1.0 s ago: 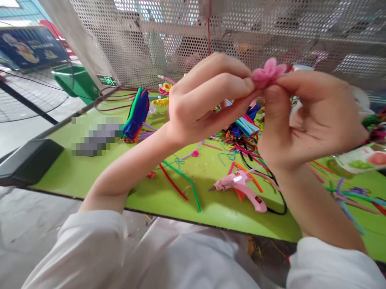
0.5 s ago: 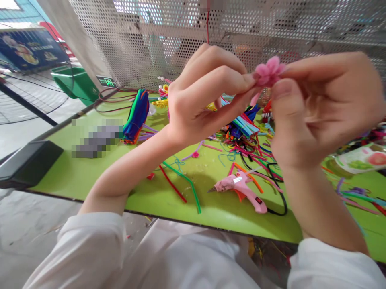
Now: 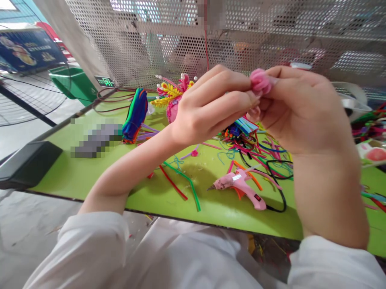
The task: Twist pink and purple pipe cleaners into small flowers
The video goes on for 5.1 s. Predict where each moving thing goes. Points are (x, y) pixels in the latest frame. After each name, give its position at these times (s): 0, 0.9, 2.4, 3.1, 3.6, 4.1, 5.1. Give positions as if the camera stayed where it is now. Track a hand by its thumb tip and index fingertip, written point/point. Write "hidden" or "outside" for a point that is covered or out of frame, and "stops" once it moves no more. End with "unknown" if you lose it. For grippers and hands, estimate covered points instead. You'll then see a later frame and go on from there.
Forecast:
pink pipe cleaner flower: (261, 82) (248, 99) (250, 87) (245, 88) (242, 101) (242, 91) (242, 93)
left hand: (246, 112)/(259, 104) (251, 107)/(249, 99) (257, 84)/(249, 94) (251, 81)/(244, 101) (255, 99)/(240, 112) (245, 97)/(249, 99) (254, 90)/(246, 102)
right hand: (256, 84)/(256, 87) (237, 107)/(250, 104) (257, 85)/(260, 86) (242, 101)/(245, 104) (228, 122)/(248, 127) (240, 92)/(241, 101) (240, 106)/(238, 103)

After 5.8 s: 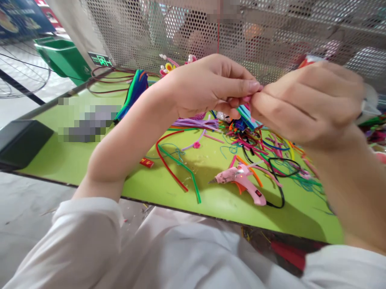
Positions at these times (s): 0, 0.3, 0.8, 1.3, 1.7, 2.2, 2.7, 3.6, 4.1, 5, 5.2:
pink pipe cleaner flower: (253, 92) (254, 91) (261, 79) (265, 79) (266, 78) (265, 73) (267, 91) (267, 91) (260, 100) (252, 96) (257, 94)
left hand: (279, 88)/(255, 100) (270, 88)/(257, 99) (252, 85)/(271, 85) (273, 81)/(264, 85) (271, 82)/(264, 84) (266, 78)/(261, 89) (262, 93)/(255, 99) (276, 93)/(270, 98) (271, 102)/(263, 105) (249, 98)/(258, 93) (253, 103)/(271, 98)
right hand: (239, 110)/(241, 106) (239, 119)/(247, 112) (257, 85)/(258, 87) (247, 89)/(254, 89) (262, 87)/(256, 93) (256, 80)/(261, 85) (256, 97)/(264, 101) (256, 99)/(268, 104) (242, 113)/(262, 122) (242, 99)/(255, 102) (253, 106)/(259, 108)

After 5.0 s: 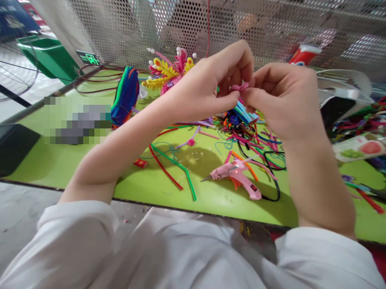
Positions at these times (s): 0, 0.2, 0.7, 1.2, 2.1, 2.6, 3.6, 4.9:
pink pipe cleaner flower: (241, 88) (246, 86) (245, 95) (239, 91) (238, 85) (236, 92) (248, 71) (242, 91)
left hand: (238, 90)/(248, 84) (242, 95)/(261, 89) (251, 99)/(249, 95) (250, 96)/(245, 93) (234, 93)/(241, 88) (231, 105)/(238, 90) (246, 76)/(239, 90) (242, 85)/(230, 99)
right hand: (231, 92)/(245, 94) (244, 99)/(249, 100) (245, 99)/(259, 101) (240, 96)/(249, 103) (243, 90)/(235, 94) (234, 106)/(228, 105) (241, 77)/(255, 89) (243, 97)/(248, 112)

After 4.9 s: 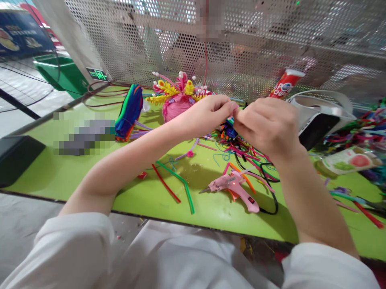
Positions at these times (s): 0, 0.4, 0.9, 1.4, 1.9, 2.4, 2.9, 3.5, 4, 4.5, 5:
pink pipe cleaner flower: (235, 111) (233, 106) (238, 99) (239, 100) (244, 94) (242, 96) (242, 93) (243, 96) (237, 108) (240, 92) (240, 93)
left hand: (235, 105)/(225, 118) (233, 102)/(220, 115) (241, 96)/(225, 112) (240, 97)/(227, 113) (242, 98)/(247, 89) (240, 100)/(236, 95) (244, 98)/(232, 103) (244, 95)/(226, 111) (242, 101)/(227, 111) (237, 92)/(226, 109) (243, 92)/(226, 111)
right hand: (236, 116)/(241, 128) (235, 110)/(235, 115) (239, 97)/(240, 109) (233, 103)/(239, 108) (242, 95)/(249, 100) (248, 95)/(246, 104) (233, 101)/(242, 104) (235, 106)/(238, 106) (238, 115)/(233, 116) (238, 102)/(236, 107) (238, 108)/(239, 114)

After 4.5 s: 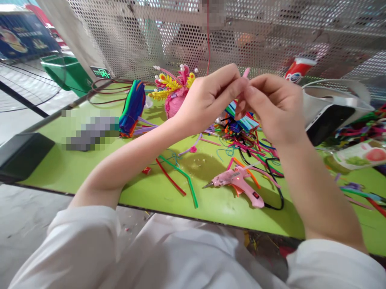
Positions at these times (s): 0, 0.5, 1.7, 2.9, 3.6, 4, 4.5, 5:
pink pipe cleaner flower: (245, 80) (244, 82) (241, 101) (244, 95) (251, 85) stops
left hand: (241, 82)/(230, 100) (248, 81)/(229, 103) (245, 102)/(238, 104) (235, 105)/(226, 107) (245, 94)/(242, 100) (248, 87)/(241, 98) (245, 74)/(239, 85) (253, 88)/(240, 87)
right hand: (243, 91)/(241, 98) (242, 98)/(244, 105) (234, 109)/(244, 107) (246, 88)/(249, 115) (251, 82)/(249, 107) (255, 78)/(248, 105) (246, 91)/(249, 102) (254, 84)/(251, 89)

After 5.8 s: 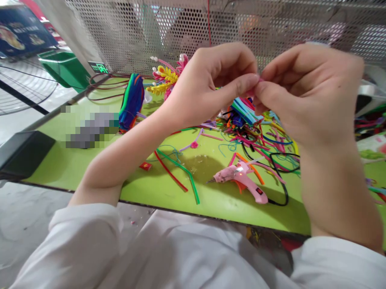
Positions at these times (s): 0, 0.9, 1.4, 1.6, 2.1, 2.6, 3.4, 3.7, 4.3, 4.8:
pink pipe cleaner flower: (259, 81) (256, 75) (262, 81) (264, 81) (257, 72) (252, 73) (250, 78) (251, 91) (249, 91) (250, 113)
left hand: (275, 82)/(254, 89) (266, 79)/(260, 83) (261, 89)/(256, 89) (255, 82)/(257, 83) (255, 76)/(253, 80) (252, 86)/(256, 80) (263, 77)/(252, 83) (246, 97)/(249, 88) (239, 98)/(242, 97) (241, 104)/(248, 102)
right hand: (246, 83)/(256, 87) (266, 65)/(265, 72) (255, 80)/(263, 96) (250, 81)/(269, 100) (258, 76)/(256, 83) (256, 70)/(256, 84) (242, 81)/(249, 85) (243, 91)/(249, 97) (240, 101)/(247, 99) (251, 109)/(250, 118)

